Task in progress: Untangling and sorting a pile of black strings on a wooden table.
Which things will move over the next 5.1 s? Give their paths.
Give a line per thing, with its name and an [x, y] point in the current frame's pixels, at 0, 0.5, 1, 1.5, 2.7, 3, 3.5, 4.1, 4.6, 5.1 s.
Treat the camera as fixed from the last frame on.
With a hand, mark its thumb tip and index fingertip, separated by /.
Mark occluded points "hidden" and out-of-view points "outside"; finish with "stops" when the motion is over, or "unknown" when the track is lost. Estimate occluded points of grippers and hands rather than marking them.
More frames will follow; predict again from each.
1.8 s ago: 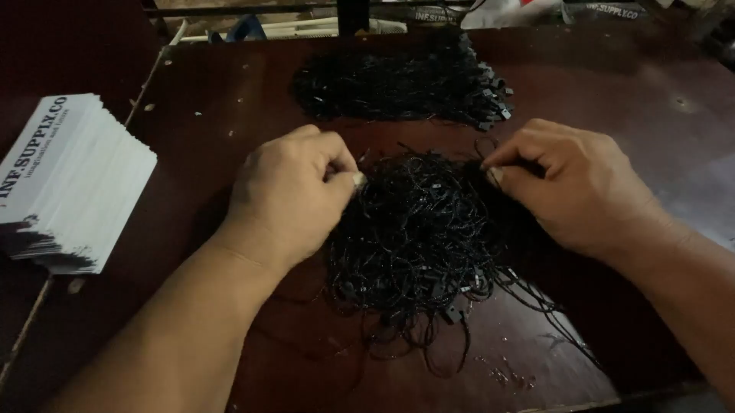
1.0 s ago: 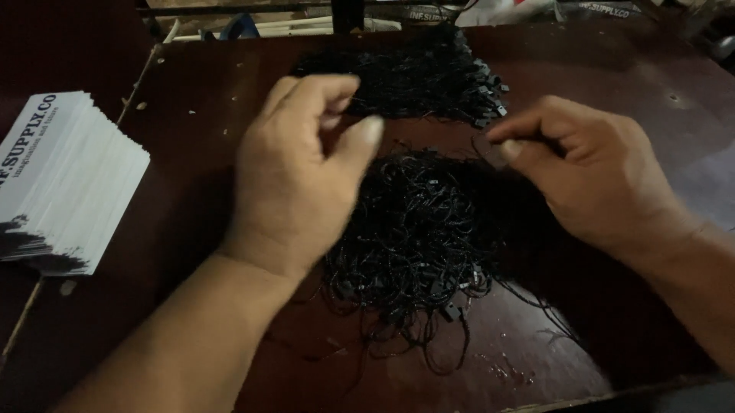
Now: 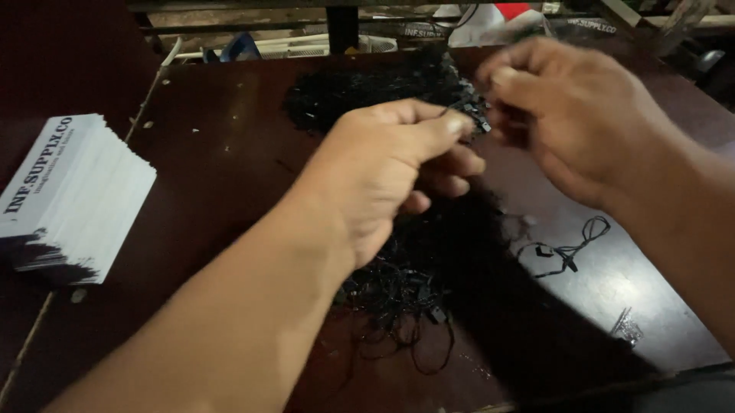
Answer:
tangled pile of black strings: [413, 255] [388, 252] [380, 240] [374, 234] stops
black tag string: [471, 101] [476, 145] [502, 141] [459, 142] [393, 120] [389, 100] [385, 108] hidden hidden hidden
black tag string: hidden hidden hidden hidden hidden hidden hidden hidden [329, 153] [391, 165]
left hand: [461, 126]/[471, 130] [399, 192]/[407, 187] [328, 188]/[329, 201] [449, 147]/[418, 71] [282, 118]/[296, 137] [283, 101]/[288, 116] [274, 110]/[299, 120] [332, 184]/[333, 177] [325, 157]/[332, 135] [394, 166]/[389, 164]
right hand: [493, 80]/[491, 78] [549, 120]/[549, 114] [554, 130]/[559, 119] [472, 151]/[458, 138] [495, 114]/[495, 114] [494, 91]/[488, 90] [470, 93]/[468, 98] [499, 125]/[496, 128] [474, 131]/[465, 126] [405, 179]/[395, 156]

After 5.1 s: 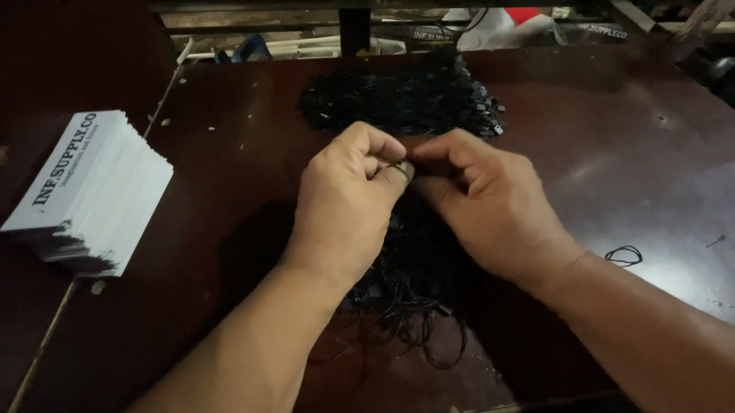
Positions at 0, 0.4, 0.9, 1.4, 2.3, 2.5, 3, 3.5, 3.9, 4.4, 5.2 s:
black tag string: [404, 166] [412, 173] [406, 178] [427, 164] [417, 173] [417, 173] [436, 162] [419, 169] [447, 159] [441, 167] [426, 164]
left hand: [407, 168]/[403, 166] [407, 176]/[414, 171] [409, 177]/[414, 184] [420, 179]/[414, 186] [392, 183]/[398, 182] [396, 181]/[398, 181] [381, 179]/[393, 178] [393, 173]/[388, 185] [370, 170]/[376, 159] [376, 190]/[372, 192] [410, 160]/[396, 175]
right hand: [419, 181]/[409, 157] [430, 173]/[424, 174] [408, 199]/[413, 171] [443, 160]/[441, 163] [443, 178]/[430, 169] [437, 172]/[437, 169] [480, 135]/[483, 153] [443, 173]/[447, 187] [475, 147]/[479, 168] [461, 159]/[463, 172] [444, 172]/[439, 161]

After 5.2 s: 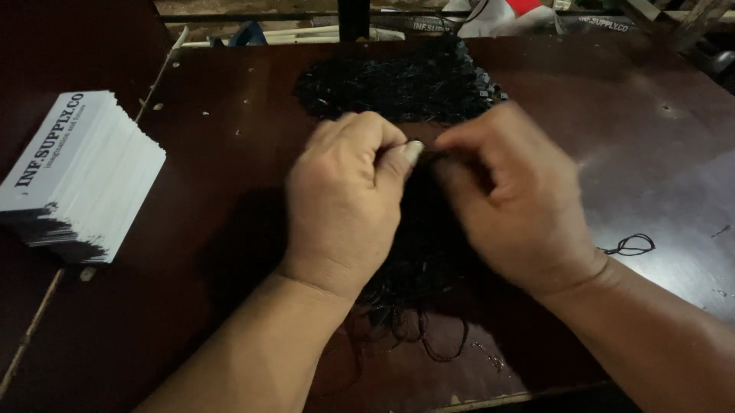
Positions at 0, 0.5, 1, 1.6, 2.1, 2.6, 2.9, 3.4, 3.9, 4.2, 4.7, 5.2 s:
tangled pile of black strings: [411, 235] [411, 235] [411, 235] [411, 235] [411, 235] [411, 235] [411, 235] [407, 233] [397, 240] stops
black tag string: [427, 149] [425, 152] [435, 152] [439, 147] [436, 146] [464, 125] [434, 116] [499, 93] [461, 107] [473, 101] [488, 112] [519, 126]
left hand: [411, 145]/[396, 161] [414, 137]/[399, 165] [431, 151]/[431, 170] [356, 138]/[359, 126] [404, 176]/[407, 178] [406, 134]/[385, 111] [457, 156]/[463, 99] [403, 207]/[388, 168] [481, 140]/[477, 97] [434, 110]/[439, 140] [466, 142]/[474, 158] [394, 188]/[390, 135]
right hand: [446, 158]/[441, 146] [444, 164]/[437, 155] [435, 171]/[438, 163] [462, 147]/[466, 150] [460, 143]/[459, 144] [491, 124]/[466, 118] [441, 110]/[428, 103] [571, 8]/[576, 35] [468, 96]/[458, 84] [510, 85]/[510, 95] [524, 94]/[521, 103] [629, 94]/[623, 82]

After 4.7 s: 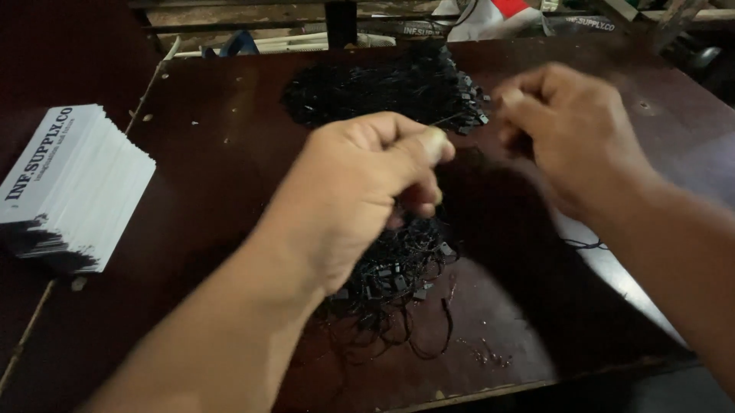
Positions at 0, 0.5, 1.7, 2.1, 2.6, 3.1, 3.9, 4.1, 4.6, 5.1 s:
black tag string: [465, 115] [500, 127] [393, 144] [392, 142] [390, 101] [386, 99] hidden hidden hidden hidden
left hand: [442, 145]/[450, 160] [376, 191]/[371, 140] [286, 145]/[289, 170] [282, 143]/[280, 167] [286, 101]/[280, 126] [294, 97]/[291, 116] [305, 154]/[308, 160] [320, 182]/[323, 181] [326, 178]/[331, 199] [310, 168]/[314, 176]
right hand: [502, 96]/[499, 105] [603, 93]/[596, 82] [503, 142]/[493, 142] [506, 136]/[501, 147] [503, 89]/[496, 95] [482, 89]/[475, 98] [498, 112]/[495, 118] [480, 137]/[479, 135] [490, 131]/[485, 137] [494, 130]/[488, 138]

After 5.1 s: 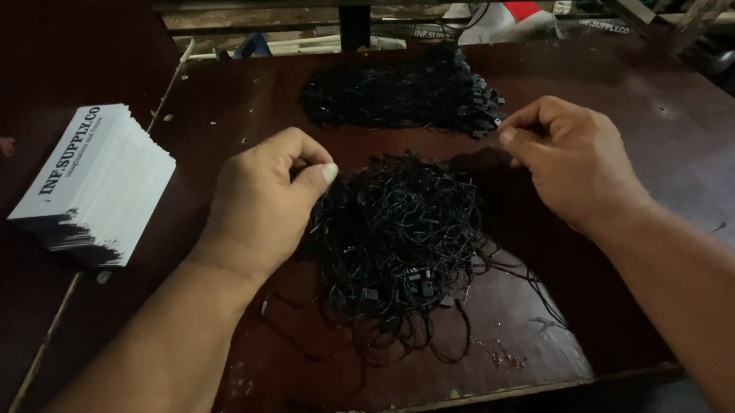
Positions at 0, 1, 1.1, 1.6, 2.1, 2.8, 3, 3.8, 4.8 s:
tangled pile of black strings: [395, 239] [395, 239] [395, 239] [403, 242] [381, 234] [383, 221] [373, 231] [354, 232] [354, 232]
black tag string: [340, 174] [413, 149] [413, 142] [489, 79] [484, 129] [514, 105] [520, 115] [427, 120] [401, 105]
left hand: [326, 169]/[330, 177] [412, 133]/[420, 134] [407, 128]/[421, 142] [396, 204]/[384, 187] [324, 215]/[349, 151] [336, 218]/[379, 175] [303, 211]/[345, 195] [325, 135]/[330, 160] [308, 103]/[310, 118]
right hand: [509, 134]/[504, 141] [406, 160]/[416, 159] [418, 144]/[422, 159] [553, 3]/[550, 6] [565, 81]/[576, 86] [606, 39]/[628, 25] [644, 55]/[678, 52] [526, 110]/[523, 108] [494, 93]/[491, 100]

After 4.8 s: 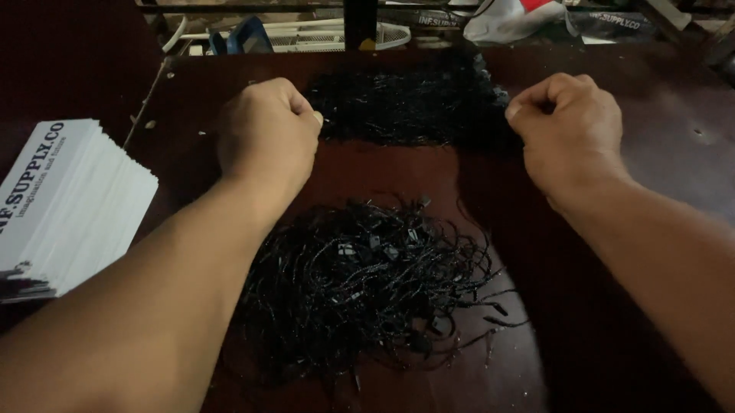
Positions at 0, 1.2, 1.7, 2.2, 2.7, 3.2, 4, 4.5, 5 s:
black tag string: hidden hidden hidden [301, 190] [333, 193] [417, 206] [478, 160] [445, 150] [417, 133]
left hand: [309, 113]/[311, 131] [332, 214]/[318, 228] [302, 231]/[319, 224] [292, 187]/[302, 187] [332, 189]/[335, 186] [407, 211]/[430, 110] [421, 191]/[427, 219] [321, 151]/[327, 188] [298, 136]/[303, 162]
right hand: [519, 109]/[515, 118] [547, 128]/[542, 144] [542, 129]/[539, 145] [544, 131]/[542, 142] [539, 120]/[537, 132] [412, 199]/[421, 213] [533, 117]/[538, 106] [566, 143]/[563, 157] [526, 124]/[539, 138]

